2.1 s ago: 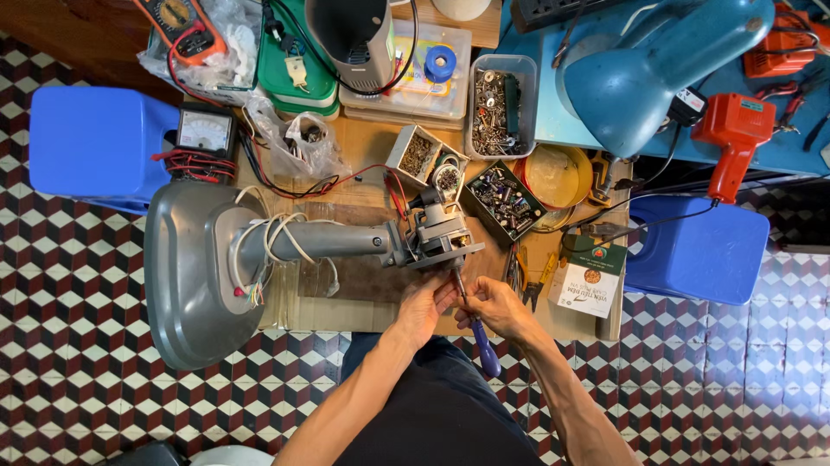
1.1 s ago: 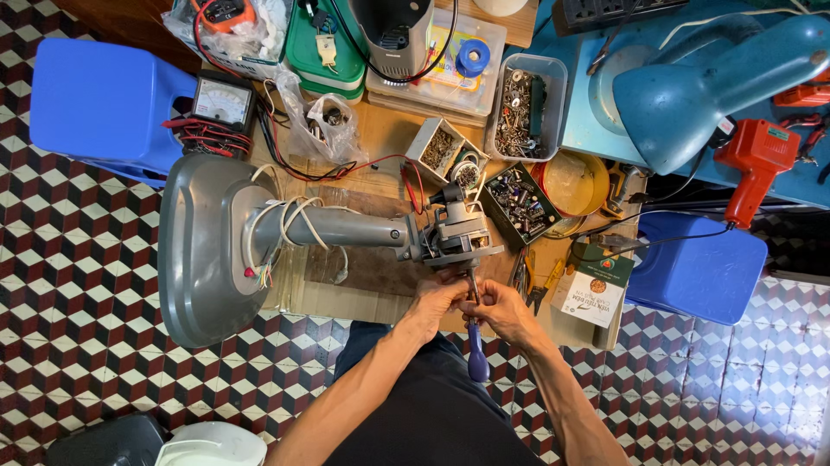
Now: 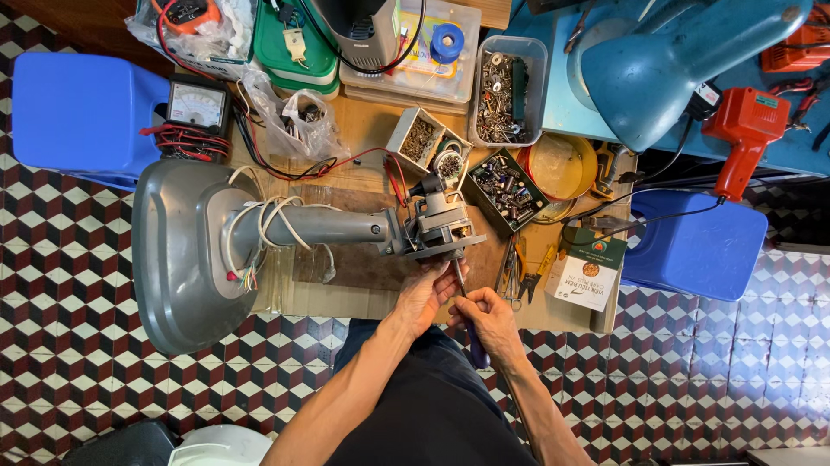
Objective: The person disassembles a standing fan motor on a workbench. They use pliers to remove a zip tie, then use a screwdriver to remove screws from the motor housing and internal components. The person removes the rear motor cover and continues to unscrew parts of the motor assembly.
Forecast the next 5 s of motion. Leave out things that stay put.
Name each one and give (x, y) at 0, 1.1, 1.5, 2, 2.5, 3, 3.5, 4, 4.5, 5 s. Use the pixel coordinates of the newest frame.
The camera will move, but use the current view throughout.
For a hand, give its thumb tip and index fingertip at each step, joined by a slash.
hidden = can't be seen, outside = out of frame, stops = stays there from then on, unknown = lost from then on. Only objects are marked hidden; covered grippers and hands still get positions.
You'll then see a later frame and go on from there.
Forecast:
gray fan with exposed motor: (309, 225) (309, 225) (309, 225) (309, 225) (309, 225) (309, 225) (309, 225) (309, 225) (284, 225) (282, 220)
purple-handled screwdriver: (471, 321) (467, 322) (468, 322) (480, 332) (487, 328) (493, 340) (489, 244) (493, 247) (486, 258) (486, 258)
round gray motor cover plate: (446, 247) (446, 247) (446, 247) (446, 247) (446, 247) (446, 247) (446, 247) (446, 247) (431, 259) (433, 258)
left hand: (444, 261)/(450, 256) (449, 262)/(454, 259) (449, 262)/(455, 260) (448, 263)/(453, 258) (452, 283)/(461, 281) (460, 276)/(469, 274) (370, 250)/(373, 238) (353, 33)/(360, 31) (397, 222)/(388, 197) (430, 210)/(424, 206)
right hand: (463, 297)/(459, 300) (458, 291)/(456, 296) (456, 289)/(460, 298) (477, 315)/(467, 319) (487, 298)/(475, 302) (494, 311)/(481, 317) (494, 252)/(498, 236) (500, 273)/(504, 262) (411, 264)/(471, 234) (414, 279)/(476, 251)

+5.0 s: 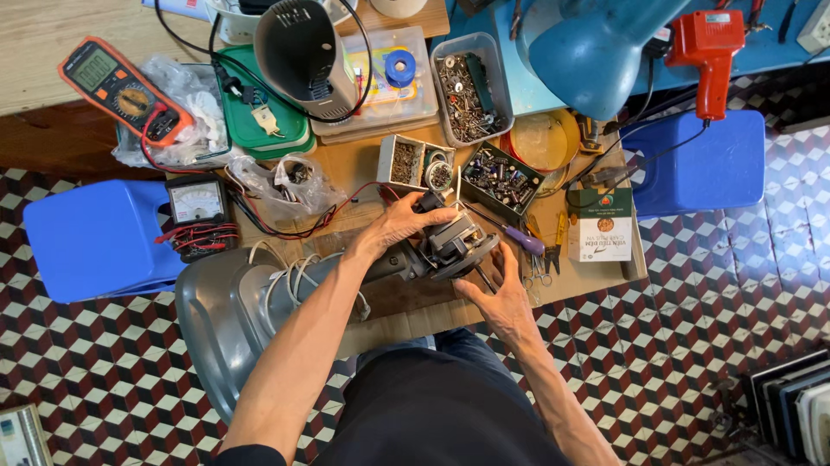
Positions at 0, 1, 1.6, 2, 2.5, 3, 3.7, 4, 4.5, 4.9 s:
gray fan with exposed motor: (324, 276) (327, 287) (306, 289) (333, 281) (344, 287) (332, 295) (336, 289) (335, 290) (334, 288) (328, 292)
round gray motor cover plate: (466, 259) (521, 270) (308, 62) stops
left hand: (448, 217)/(438, 213) (453, 217)/(443, 208) (451, 220)/(443, 204) (451, 222)/(448, 227) (418, 225)/(418, 242) (414, 227)/(416, 246) (442, 264)/(433, 237) (449, 278)/(441, 230) (390, 207)/(416, 222) (394, 221)/(402, 219)
right hand: (457, 284)/(502, 238) (508, 270)/(543, 241) (354, 86)/(357, 62) (513, 270)/(515, 264) (464, 301)/(465, 273) (451, 303)/(451, 288) (443, 303)/(461, 244) (444, 295)/(464, 241) (459, 285)/(473, 244) (455, 288)/(471, 241)

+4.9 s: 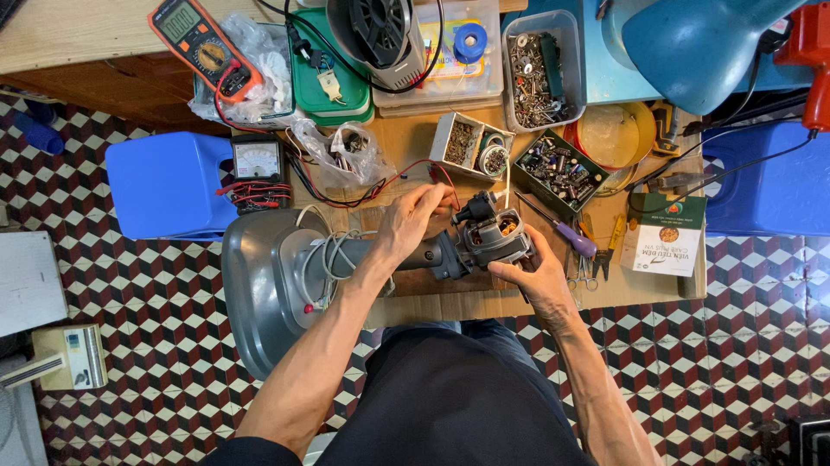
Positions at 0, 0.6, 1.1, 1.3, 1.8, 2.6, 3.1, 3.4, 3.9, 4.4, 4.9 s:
gray fan with exposed motor: (363, 256) (374, 253) (372, 256) (374, 259) (374, 259) (389, 244) (379, 252) (373, 260) (383, 261) (381, 255) (393, 250)
purple-handled screwdriver: (562, 228) (562, 228) (555, 225) (556, 226) (560, 253) (421, 242) (420, 242) (417, 266) (413, 246) (413, 243) (407, 228)
left hand: (439, 193)/(447, 192) (456, 230)/(452, 224) (453, 229)/(452, 224) (442, 234)/(437, 217) (500, 309)/(497, 293) (425, 260)/(415, 246) (422, 259)/(414, 243) (416, 279)/(411, 264) (418, 275)/(405, 245) (416, 272)/(400, 239) (411, 266)/(388, 238)
right hand: (493, 271)/(518, 224) (496, 259)/(518, 230) (556, 246)/(571, 235) (556, 248)/(571, 230) (568, 271)/(571, 259) (481, 238)/(539, 187) (488, 237)/(533, 203) (483, 244)/(529, 202) (484, 247)/(529, 209) (485, 240)/(537, 213) (491, 233)/(548, 216)

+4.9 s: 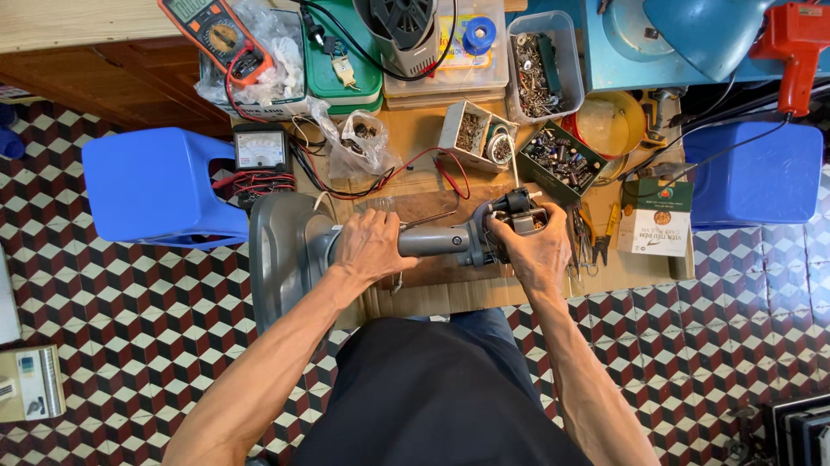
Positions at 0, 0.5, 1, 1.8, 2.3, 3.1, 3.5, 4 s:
purple-handled screwdriver: (405, 225) (404, 213) (423, 207) (433, 206) stops
left hand: (413, 259)/(391, 231) (424, 246)/(393, 210) (426, 212)/(423, 206) (430, 208)/(429, 204) stops

